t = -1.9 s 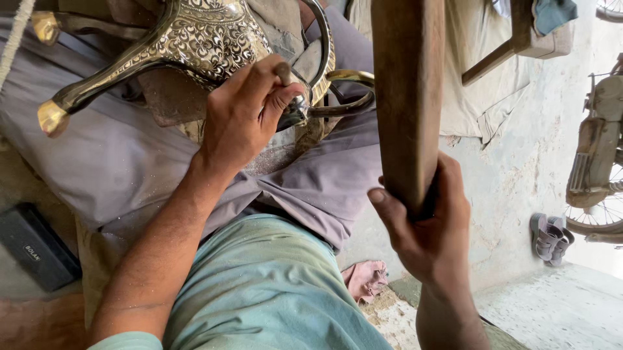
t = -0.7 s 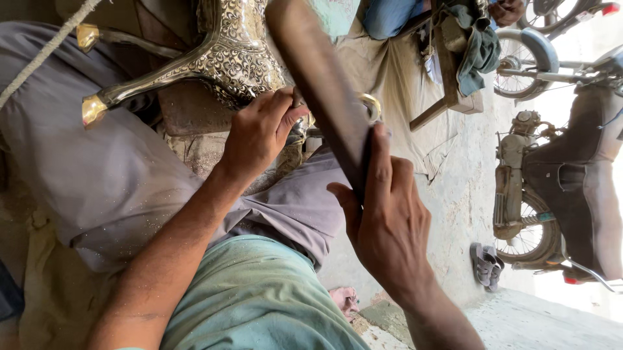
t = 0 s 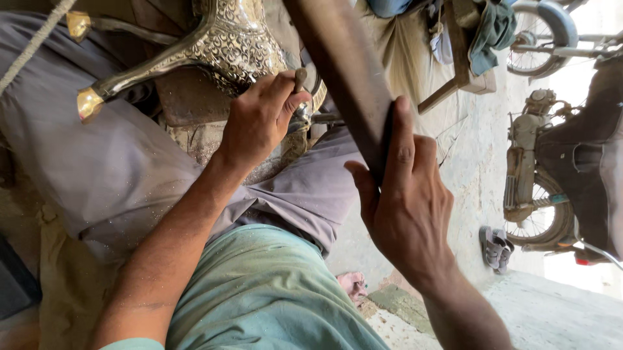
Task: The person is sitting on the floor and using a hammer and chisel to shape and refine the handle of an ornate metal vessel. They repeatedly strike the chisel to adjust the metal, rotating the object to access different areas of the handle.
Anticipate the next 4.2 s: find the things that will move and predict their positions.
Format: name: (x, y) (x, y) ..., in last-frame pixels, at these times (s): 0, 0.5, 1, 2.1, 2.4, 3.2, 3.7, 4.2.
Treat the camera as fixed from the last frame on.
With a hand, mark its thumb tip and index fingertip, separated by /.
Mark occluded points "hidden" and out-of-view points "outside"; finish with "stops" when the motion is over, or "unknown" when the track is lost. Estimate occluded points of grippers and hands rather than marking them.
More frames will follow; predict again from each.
wooden mallet stick: (355, 92) (361, 113) (360, 132) (467, 114) (406, 52) (389, 22) (371, 56) (380, 52)
small metal chisel: (299, 83) (294, 89) hidden (263, 68) (287, 73) (295, 79) hidden hidden
left hand: (320, 87)/(313, 66) (316, 91)/(314, 68) (308, 98)/(301, 80) (286, 78)/(269, 71) (306, 81)/(289, 80) (308, 86)/(294, 76) (304, 95)/(292, 85) (279, 124)/(274, 112)
right hand: (353, 172)/(397, 107) (370, 167)/(402, 114) (398, 163)/(407, 126) (434, 133)/(444, 112) (453, 77)/(449, 49) (423, 45)/(422, 23) (425, 45)/(420, 26) (414, 43)/(418, 23)

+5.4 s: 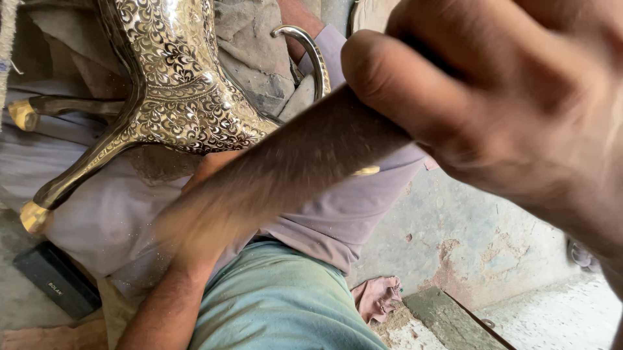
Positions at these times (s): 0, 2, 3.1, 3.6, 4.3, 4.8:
wooden mallet stick: (341, 136) (296, 162) (304, 113) (284, 120) (307, 90) (288, 118)
small metal chisel: hidden hidden (214, 95) (198, 91) (187, 94) (176, 100)
engraved brass horned deer figurine: (185, 97) (126, 108) (123, 44) stops
left hand: (263, 175)/(257, 164) outside (201, 117)/(206, 81) (197, 111)/(195, 69) (189, 110)/(183, 73) (185, 109)/(176, 73)
right hand: (389, 100)/(382, 60) (289, 214)/(295, 183) (314, 165)/(327, 124) (315, 158)/(318, 109) (320, 146)/(330, 98) (319, 143)/(315, 97)

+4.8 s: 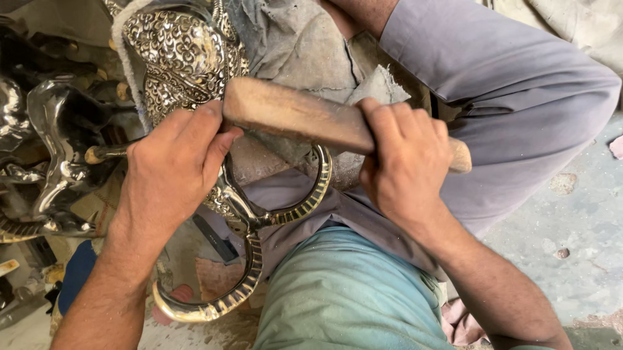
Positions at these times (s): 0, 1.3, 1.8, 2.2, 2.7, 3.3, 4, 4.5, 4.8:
wooden mallet stick: (336, 124) (322, 108) (317, 62) (361, 108) (398, 115) (269, 84) (318, 79) (296, 75) (293, 64)
small metal chisel: (225, 126) hidden (204, 130) (139, 150) (176, 145) (195, 132) (197, 136) (202, 132) (198, 130)
left hand: (235, 132)/(220, 104) (223, 138)/(202, 118) (220, 140)/(199, 125) (170, 148)/(147, 135) (197, 145)/(166, 125) (214, 136)/(188, 120) (215, 135)/(188, 118) (223, 140)/(193, 124) (219, 139)/(187, 121)
right hand: (379, 147)/(363, 99) (379, 127)/(348, 79) (370, 111)/(350, 59) (413, 132)/(391, 88) (409, 161)/(414, 117) (343, 109)/(309, 44) (382, 86)/(340, 43) (368, 99)/(321, 44) (362, 89)/(329, 51)

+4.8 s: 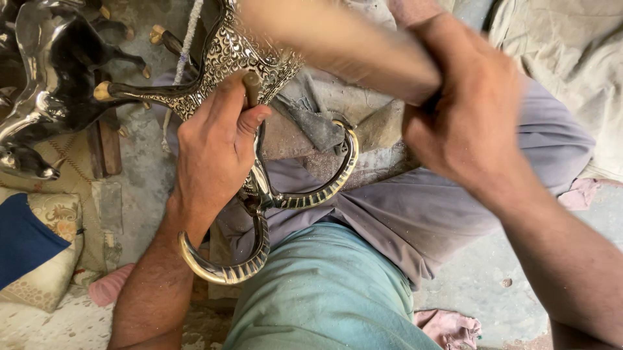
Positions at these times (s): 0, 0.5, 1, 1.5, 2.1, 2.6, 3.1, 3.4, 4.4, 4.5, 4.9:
wooden mallet stick: (370, 53) (368, 76) (384, 87) (382, 59) (374, 91) (366, 110) (369, 126) (379, 107) (368, 127) (380, 99) (365, 92)
small metal chisel: (252, 90) (252, 96) (250, 103) (257, 109) (259, 124) (254, 134) (254, 140) (255, 143) (255, 150) stops
left hand: (269, 105)/(245, 78) (270, 113)/(246, 85) (266, 115)/(245, 90) (268, 123)/(253, 94) (267, 133)/(259, 110) (264, 141)/(253, 124) (261, 141)/(252, 126) (260, 146)/(253, 125) (261, 152)/(254, 138) (262, 150)/(252, 137) (262, 152)/(249, 144)
right hand: (423, 92)/(413, 50) (413, 105)/(403, 62) (426, 110)/(412, 62) (409, 115)/(412, 68) (412, 129)/(408, 88) (405, 138)/(400, 98) (409, 135)/(392, 98) (396, 131)/(405, 88) (413, 131)/(394, 98) (398, 130)/(401, 91) (399, 124)/(389, 83)

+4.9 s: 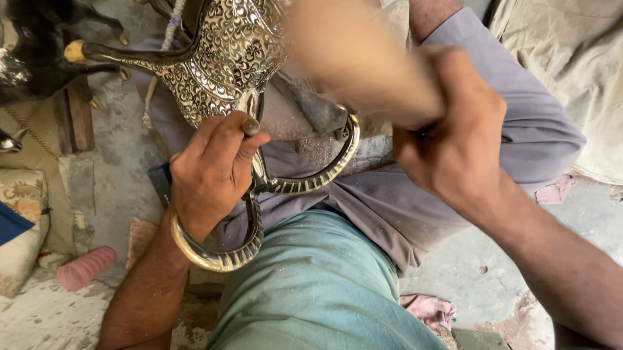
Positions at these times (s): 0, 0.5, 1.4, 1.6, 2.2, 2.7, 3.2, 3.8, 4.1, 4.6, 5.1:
wooden mallet stick: (380, 73) (353, 78) (358, 80) (387, 75) (344, 44) (384, 93) (379, 58) (340, 71) (342, 80) (378, 103) (344, 83)
small metal chisel: (250, 128) (240, 118) (240, 123) (240, 124) (245, 120) (245, 127) (246, 134) (245, 134) (245, 134) (250, 144) (249, 148)
left hand: (261, 132)/(247, 123) (259, 129)/(240, 122) (252, 131)/(239, 123) (255, 128)/(236, 125) (260, 133)/(244, 127) (261, 141)/(244, 128) (262, 142)/(245, 129) (260, 146)/(243, 129) (262, 147)/(247, 135) (263, 153)/(247, 142) (262, 155)/(246, 149)
right hand: (411, 110)/(407, 64) (405, 96)/(397, 65) (397, 73)/(377, 45) (399, 47)/(407, 46) (417, 64)/(401, 25) (421, 67)/(408, 62) (407, 105)/(404, 46) (426, 91)/(404, 53) (414, 110)/(391, 62) (419, 99)/(407, 77) (381, 112)/(374, 77)

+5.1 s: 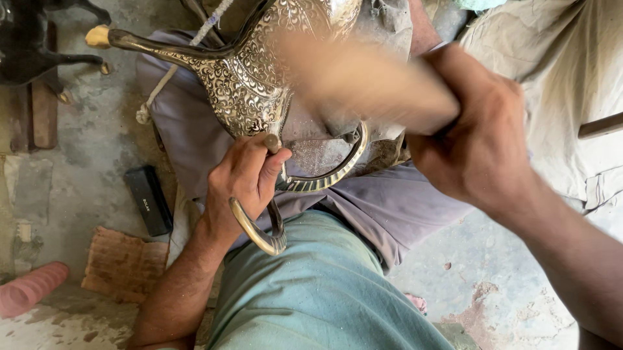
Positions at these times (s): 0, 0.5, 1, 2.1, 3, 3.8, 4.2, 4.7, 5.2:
wooden mallet stick: (385, 87) (397, 112) (367, 101) (420, 167) (368, 122) (410, 123) (407, 112) (424, 79) (428, 68)
small metal chisel: (273, 145) (275, 148) (275, 149) (343, 61) (348, 82) (343, 74) (335, 71) (321, 66) (295, 64)
left hand: (286, 152)/(270, 146) (287, 154)/(269, 150) (286, 159)/(272, 149) (338, 81)/(352, 49) (333, 90)/(341, 72) (327, 90)/(337, 69) (317, 92)/(324, 67) (313, 92)/(316, 57) (307, 84)/(289, 64)
right hand: (414, 113)/(413, 83) (426, 101)/(420, 89) (424, 118)/(407, 87) (395, 194)/(417, 162) (379, 174)/(402, 132) (400, 158)/(427, 121) (409, 157)/(432, 111) (442, 126)/(457, 76) (460, 116)/(464, 60)

